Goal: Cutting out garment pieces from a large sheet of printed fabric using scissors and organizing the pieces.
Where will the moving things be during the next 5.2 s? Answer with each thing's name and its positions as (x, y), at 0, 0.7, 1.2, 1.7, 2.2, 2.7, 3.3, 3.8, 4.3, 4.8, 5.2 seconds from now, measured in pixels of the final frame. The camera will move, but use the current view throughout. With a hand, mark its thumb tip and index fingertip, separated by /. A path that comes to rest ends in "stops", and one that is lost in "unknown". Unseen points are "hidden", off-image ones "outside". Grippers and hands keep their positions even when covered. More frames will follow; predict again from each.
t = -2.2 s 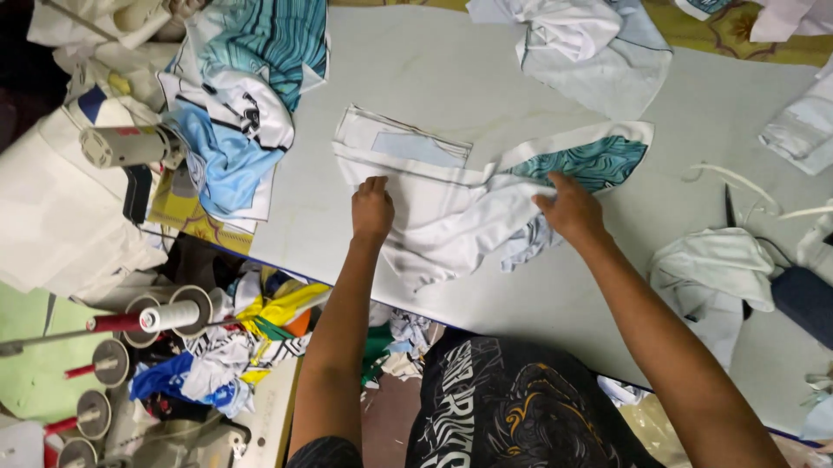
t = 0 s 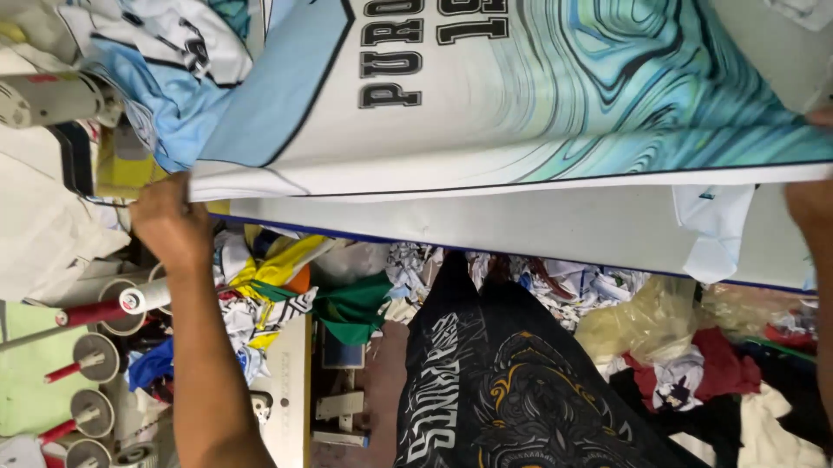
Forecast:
large printed jersey fabric panel, white, blue and teal: (482, 91) (472, 133) (472, 167) (465, 131) (478, 102) (470, 101) (471, 118) (474, 115) (478, 118) (468, 87) (466, 84)
left hand: (185, 210)/(185, 173) (259, 241)/(259, 225) (250, 292)/(251, 282) (228, 128)/(230, 132) (250, 55)/(251, 49) (256, 57)/(261, 48) (254, 45)/(260, 38) (263, 47)/(267, 42) (268, 40)/(273, 37) (288, 49)/(278, 16) (359, 91)/(337, 76)

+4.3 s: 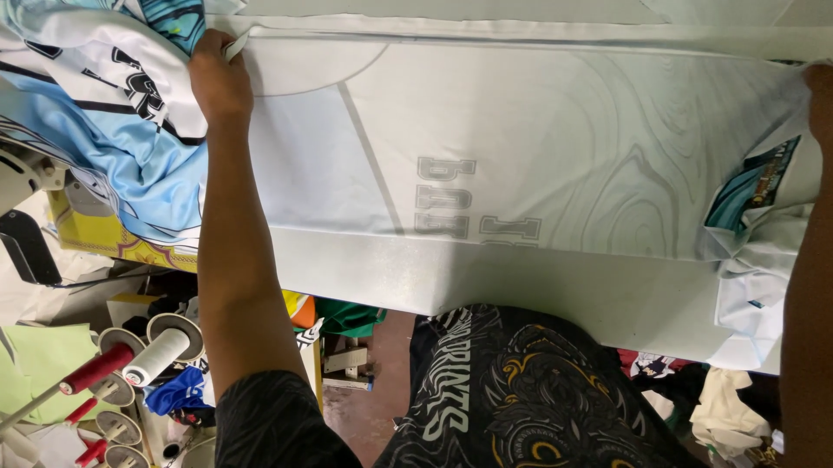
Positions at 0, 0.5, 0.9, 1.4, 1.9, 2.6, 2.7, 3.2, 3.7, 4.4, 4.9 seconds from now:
large printed jersey fabric panel, white, blue and teal: (501, 140) (498, 144) (496, 142) (497, 143) (528, 153) (526, 188) (518, 183) (537, 188) (537, 187) (546, 193) (551, 200)
pale cut jersey piece with light blue neckline: (758, 270) (758, 270) (758, 270) (758, 270) outside outside stops
left hand: (230, 51)/(235, 47) (260, 92)/(240, 54) (360, 161)/(329, 132) (363, 166)/(327, 137) (499, 241)/(482, 204) (628, 201)/(640, 181) (705, 164)/(718, 147) (761, 107)/(761, 107) (762, 102)/(771, 107) (770, 101)/(777, 105) (767, 98)/(774, 99)
right hand: (811, 60)/(799, 77) (785, 106)/(777, 104) outside/(831, 62) outside (807, 258)/(830, 240) (705, 299)/(713, 280) (689, 302)/(696, 278) (725, 311)/(725, 310) (726, 311)/(728, 291) (712, 310)/(715, 292) (725, 315)/(731, 295)

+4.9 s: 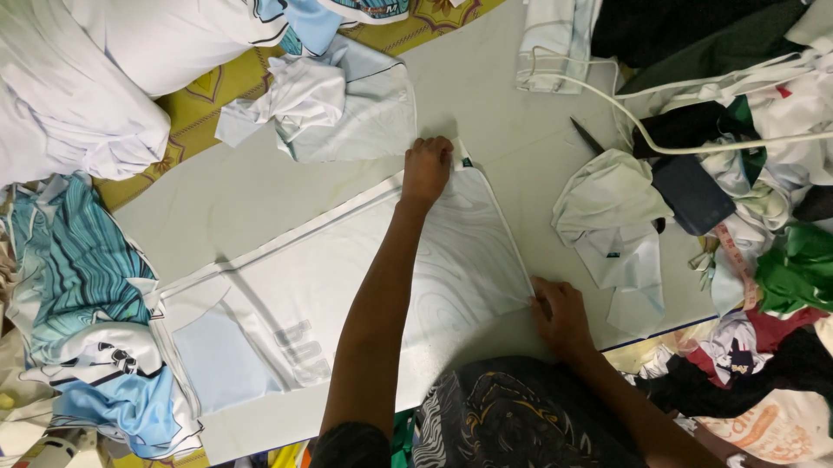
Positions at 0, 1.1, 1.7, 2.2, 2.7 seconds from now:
large printed jersey fabric panel, white, blue and teal: (338, 292) (341, 302) (341, 302) (341, 302) (325, 308)
left hand: (446, 154)/(450, 152) (414, 323)/(385, 306) (302, 366)/(273, 370) (263, 417)/(255, 421) (230, 416)/(234, 417)
right hand: (530, 300)/(530, 281) (427, 215)/(421, 183) (449, 231)/(451, 192) (454, 242)/(464, 198) (440, 231)/(447, 195)

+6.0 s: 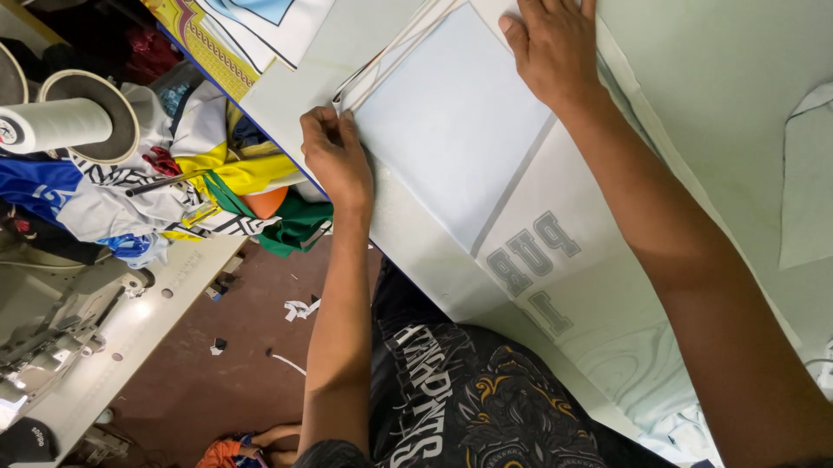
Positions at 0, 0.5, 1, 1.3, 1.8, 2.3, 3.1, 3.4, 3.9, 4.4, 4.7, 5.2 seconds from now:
pale cut jersey piece with light blue neckline: (677, 436) (677, 436) (677, 436) (677, 436) (677, 436) (677, 436) (677, 436) (720, 439) outside outside (677, 395) (585, 282)
left hand: (342, 115)/(335, 121) (358, 119)/(344, 103) (492, 79)/(486, 27) (469, 92)/(457, 35) (427, 144)/(414, 90) (424, 152)/(412, 98) (525, 344)/(544, 313) (594, 399)/(624, 393) (620, 419)/(649, 414) outside/(660, 442) (586, 407)/(606, 377) (505, 240)/(528, 208)

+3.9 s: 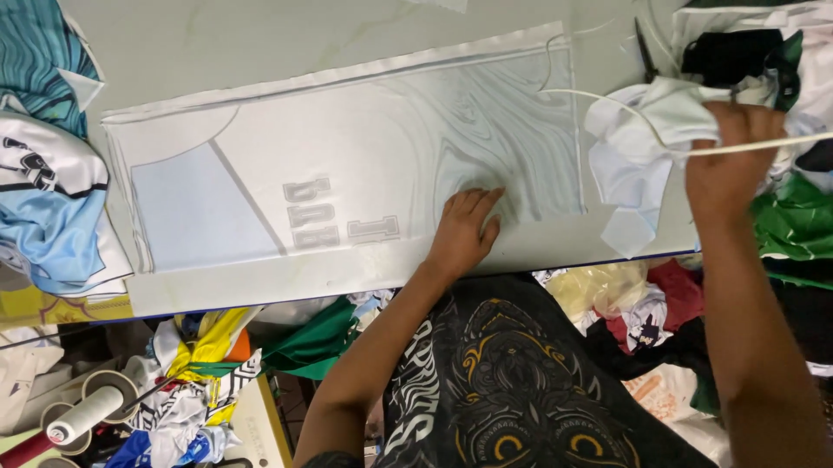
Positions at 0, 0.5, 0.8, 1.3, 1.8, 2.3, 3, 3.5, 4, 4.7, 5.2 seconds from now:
pale cut jersey piece with light blue neckline: (657, 137) (527, 263) (426, 168) (381, 177) (367, 181) (383, 182) (381, 185) (396, 179) (384, 183) (403, 178) (395, 150)
left hand: (495, 218)/(502, 191) (507, 260)/(513, 199) (401, 246)/(399, 213) (287, 221)/(279, 191) (276, 218)/(274, 194) (261, 207)/(262, 192) (279, 189)/(289, 187) (275, 170)/(279, 171) (262, 167)/(269, 165) (219, 194)/(226, 197) (162, 149)/(173, 141)
right hand: (709, 123)/(704, 103) (553, 258)/(542, 250) (456, 137)/(438, 134) (463, 171)/(472, 159) (390, 197)/(390, 184) (502, 136)/(499, 122) (468, 136)/(469, 131) (497, 95)/(507, 83) (483, 115)/(484, 111) (556, 86)/(559, 82) (615, 66)/(614, 65)

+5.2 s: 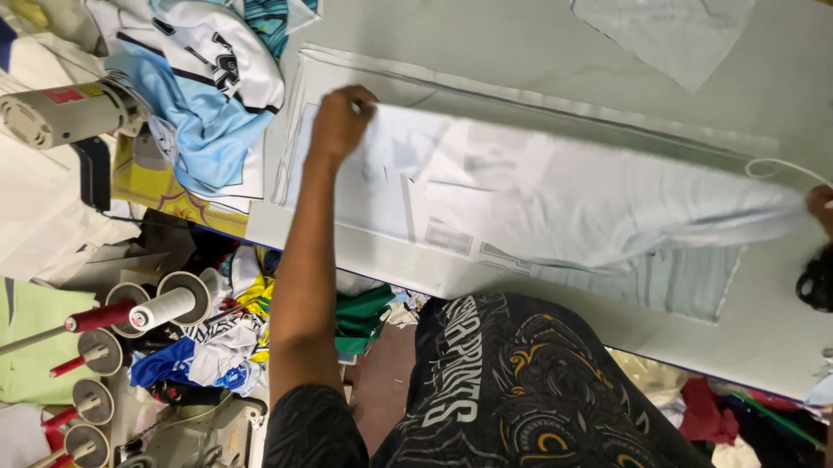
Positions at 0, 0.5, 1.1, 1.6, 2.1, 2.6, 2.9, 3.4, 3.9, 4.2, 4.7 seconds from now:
pale cut jersey piece with light blue neckline: (547, 189) (554, 135) (538, 192) (543, 194) (536, 193) (532, 203) stops
left hand: (367, 109)/(379, 106) (322, 133)/(326, 120) (344, 193)/(346, 186) (337, 204)/(339, 194) (338, 212)/(345, 200) (342, 221)/(347, 208) (341, 223)/(347, 212) (343, 225)/(347, 215) (329, 214)/(336, 204) (341, 225)/(346, 216) (340, 226)/(345, 217)

